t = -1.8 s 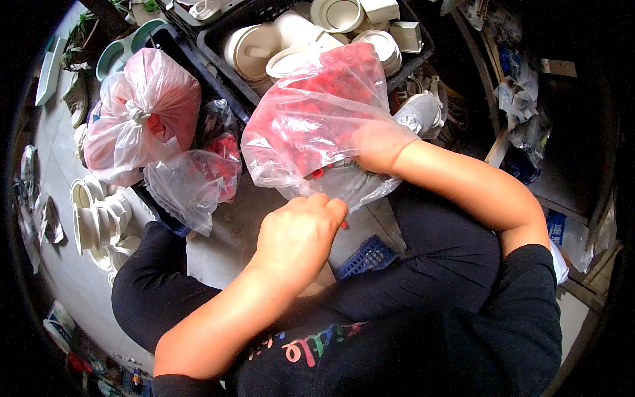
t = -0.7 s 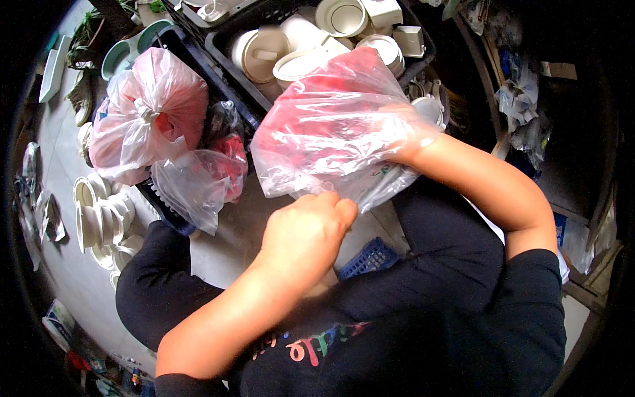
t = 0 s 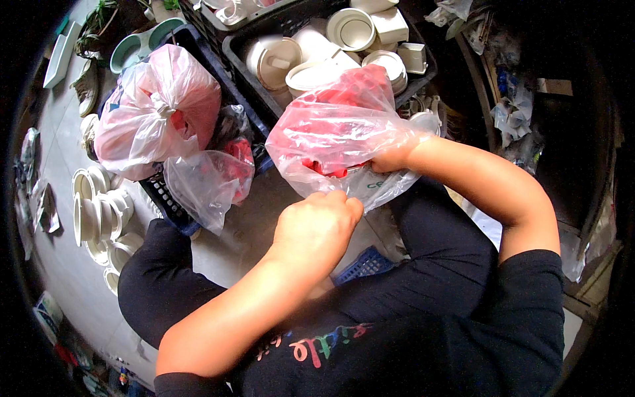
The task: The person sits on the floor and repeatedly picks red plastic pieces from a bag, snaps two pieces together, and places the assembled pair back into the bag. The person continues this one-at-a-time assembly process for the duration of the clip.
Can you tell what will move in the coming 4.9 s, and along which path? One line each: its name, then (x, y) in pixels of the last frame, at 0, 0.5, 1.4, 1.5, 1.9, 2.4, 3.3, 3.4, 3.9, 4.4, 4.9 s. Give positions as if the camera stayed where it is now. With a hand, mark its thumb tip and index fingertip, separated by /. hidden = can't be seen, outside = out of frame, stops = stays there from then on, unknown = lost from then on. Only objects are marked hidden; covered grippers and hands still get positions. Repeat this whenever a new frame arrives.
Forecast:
large translucent bag of red fittings: (342, 134) (325, 87) (325, 106) (323, 106) (322, 109) (317, 96) stops
red plastic pipe fitting: hidden hidden hidden hidden hidden (329, 159) (336, 349) (341, 346) (365, 347) stops
red threaded plastic plug: hidden hidden hidden hidden hidden (232, 169) (308, 339) (313, 336) (332, 339) (334, 348) (337, 342)
left hand: (341, 220)/(345, 216) (310, 160)/(317, 151) (308, 191)/(310, 187) (307, 188)/(309, 186) (305, 192)/(300, 187) (238, 173)/(245, 143) (299, 350)/(297, 328) (309, 345)/(302, 330) (328, 352)/(333, 330) (339, 355)/(324, 339) (340, 348)/(334, 335)
right hand: (360, 156)/(331, 140) (345, 103)/(305, 84) (355, 146)/(339, 142) (354, 151)/(338, 145) (341, 157)/(330, 145) (318, 178)/(306, 170) (348, 348)/(343, 342) (350, 347)/(345, 342) (365, 346)/(369, 350) (362, 345)/(368, 348) (383, 343)/(362, 332)

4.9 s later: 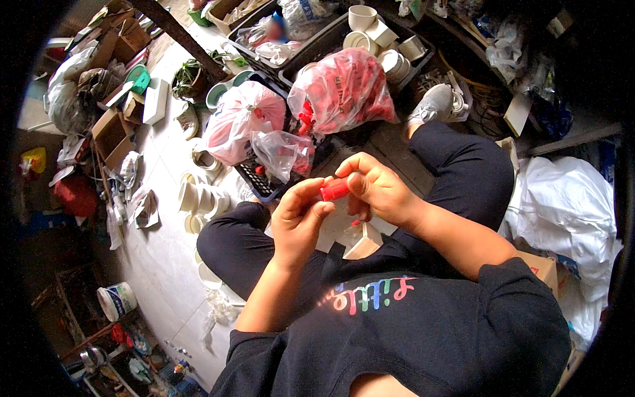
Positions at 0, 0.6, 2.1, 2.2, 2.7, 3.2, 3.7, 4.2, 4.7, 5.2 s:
large translucent bag of red fittings: (340, 91) (340, 91) (340, 91) (340, 91) (340, 91) (340, 91) (340, 91) (342, 92) (334, 87) (335, 74)
red plastic pipe fitting: (339, 189) (336, 197) (338, 196) (337, 197) (343, 196) (347, 199) (323, 187) (330, 159) (337, 133) (344, 109)
left hand: (331, 205)/(320, 182) (331, 208)/(321, 186) (338, 211)/(327, 185) (338, 210)/(325, 184) (338, 211)/(326, 183) (341, 212)/(330, 186) (292, 141)/(289, 144) (302, 116)/(298, 118) (294, 97)/(292, 100) (296, 133)/(294, 135)
right hand: (348, 175)/(341, 179) (338, 198)/(333, 173) (340, 185)/(330, 174) (340, 181)/(331, 176) (339, 189)/(330, 177) (340, 177)/(331, 174) (310, 178)/(313, 171) (320, 131)/(325, 132) (331, 127)/(332, 121) (340, 113)/(343, 106)

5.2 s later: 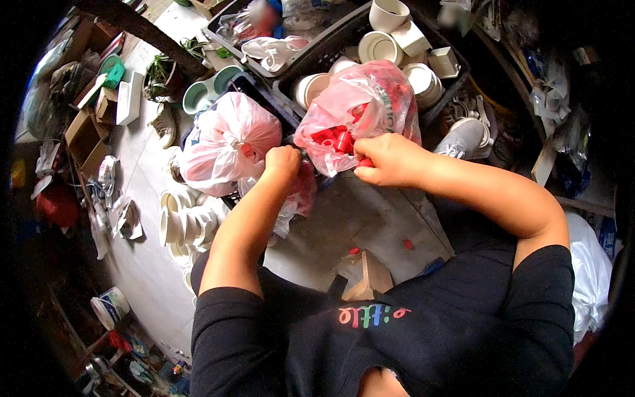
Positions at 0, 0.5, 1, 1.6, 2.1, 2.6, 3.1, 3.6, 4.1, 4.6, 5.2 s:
large translucent bag of red fittings: (359, 114) (365, 119) (364, 122) (353, 102) (352, 108) (353, 120) (413, 78) (376, 72) (360, 97) (341, 74) (342, 80)
red plastic pipe fitting: (365, 164) (359, 194) (379, 189) (321, 144) hidden hidden hidden hidden hidden hidden hidden
left hand: (293, 159)/(290, 160) (303, 164)/(294, 160) (316, 146)/(300, 143) (306, 134)/(306, 141) (302, 137)/(302, 145) (304, 134)/(304, 144) outside (344, 32)/(328, 44) (289, 87)/(284, 82) (263, 76)/(251, 61) (260, 88)/(256, 74)
right hand: (361, 170)/(364, 157) (357, 201)/(362, 186) (376, 200)/(380, 186) (324, 148)/(326, 139) (344, 148)/(329, 136) (369, 142)/(361, 122) (496, 67)/(497, 61) (409, 111)/(403, 107) (403, 171)/(389, 167) (320, 32)/(301, 25) (341, 99)/(328, 92)

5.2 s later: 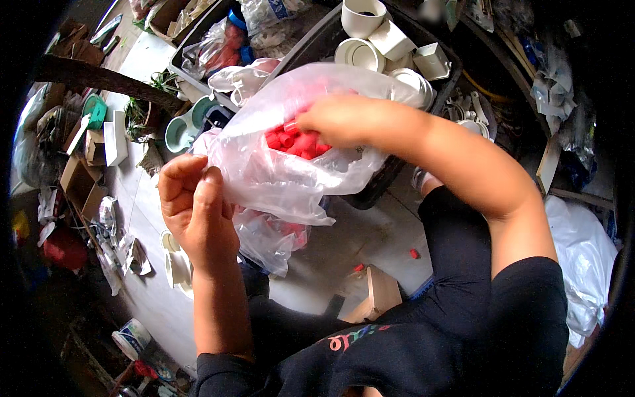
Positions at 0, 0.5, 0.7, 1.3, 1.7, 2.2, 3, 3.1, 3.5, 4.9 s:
large translucent bag of red fittings: (303, 144) (322, 140) (326, 141) (309, 133) (307, 136) (317, 137) (318, 138) (325, 136) (336, 134) (336, 134)
red plastic pipe fitting: (293, 128) (342, 147) (351, 144) hidden hidden hidden hidden hidden hidden hidden
left hand: (210, 177)/(202, 159) (224, 168)/(219, 154) (210, 176)/(206, 158) (243, 163)/(214, 130) (231, 160)/(201, 129) (242, 167)/(199, 129) (245, 182)/(205, 131) (254, 179)/(209, 129) (318, 237)/(311, 201) (315, 351)/(325, 333)
right hand: (318, 135)/(303, 127) (355, 144)/(332, 138) (361, 135)/(337, 128) (291, 139)/(278, 133) (331, 155)/(317, 148) (316, 103)/(298, 98) (303, 127)/(288, 111) (306, 117)/(297, 103) (305, 117)/(295, 103) (411, 356)/(408, 339)

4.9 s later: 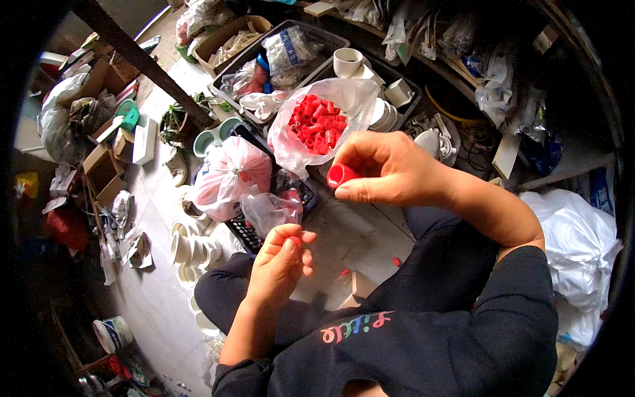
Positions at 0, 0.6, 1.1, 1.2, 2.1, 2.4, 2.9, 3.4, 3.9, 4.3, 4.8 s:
red plastic pipe fitting: (341, 178) (337, 277) (329, 285) (330, 284) (331, 282) (332, 275) (335, 271) (338, 270) (342, 272) (351, 276) (344, 273)
red threaded plastic plug: (295, 242) (305, 284) (307, 282) (308, 281) (312, 275) (315, 275) (316, 273) (320, 267) (324, 268) (331, 269) (323, 268)
left hand: (286, 238)/(297, 227) (294, 289)/(295, 268) (297, 282)/(301, 274) (295, 279)/(301, 270) (313, 287)/(306, 264) (317, 287)/(307, 264) (317, 285)/(308, 264) (319, 283)/(314, 268) (323, 277)/(318, 264) (326, 280)/(323, 267) (321, 279)/(313, 262)
right hand: (346, 197)/(340, 178) (338, 292)/(336, 272) (336, 290)/(327, 278) (337, 291)/(329, 277) (339, 286)/(332, 275) (333, 267)/(329, 259) (327, 286)/(327, 264) (332, 278)/(326, 255) (333, 282)/(324, 252) (337, 286)/(324, 257) (332, 276)/(325, 252)

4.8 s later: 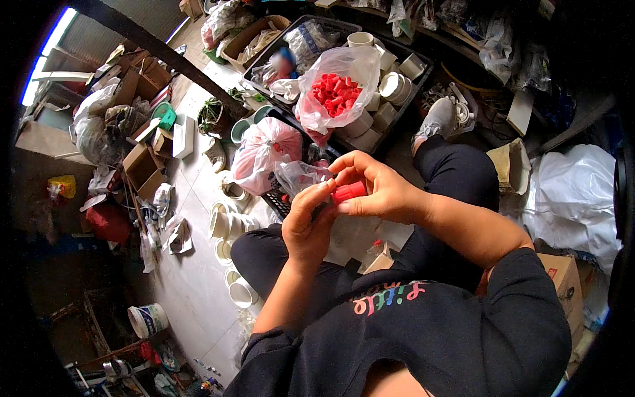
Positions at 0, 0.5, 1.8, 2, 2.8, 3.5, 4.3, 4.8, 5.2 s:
red plastic pipe fitting: (350, 193) (342, 194) (338, 196) (342, 128) hidden hidden hidden hidden hidden
red threaded plastic plug: (335, 197) (333, 198) (333, 196) (336, 128) hidden hidden hidden hidden hidden
handful of small red plastic plugs: hidden hidden hidden hidden hidden hidden (266, 164) (344, 134) hidden
left hand: (336, 211)/(324, 188) (338, 212)/(321, 188) (336, 212)/(319, 185) (318, 199)/(300, 174) (305, 181)/(310, 177) (325, 189)/(325, 176) (259, 159)/(267, 151) (355, 132)/(353, 118) (321, 135)/(313, 129)
right hand: (338, 190)/(334, 176) (339, 187)/(333, 174) (339, 184)/(330, 186) (337, 120)/(340, 127) (368, 111)/(361, 91) (381, 146)/(366, 123) (369, 103)/(362, 91) (346, 109)/(342, 113) (339, 120)/(338, 123)

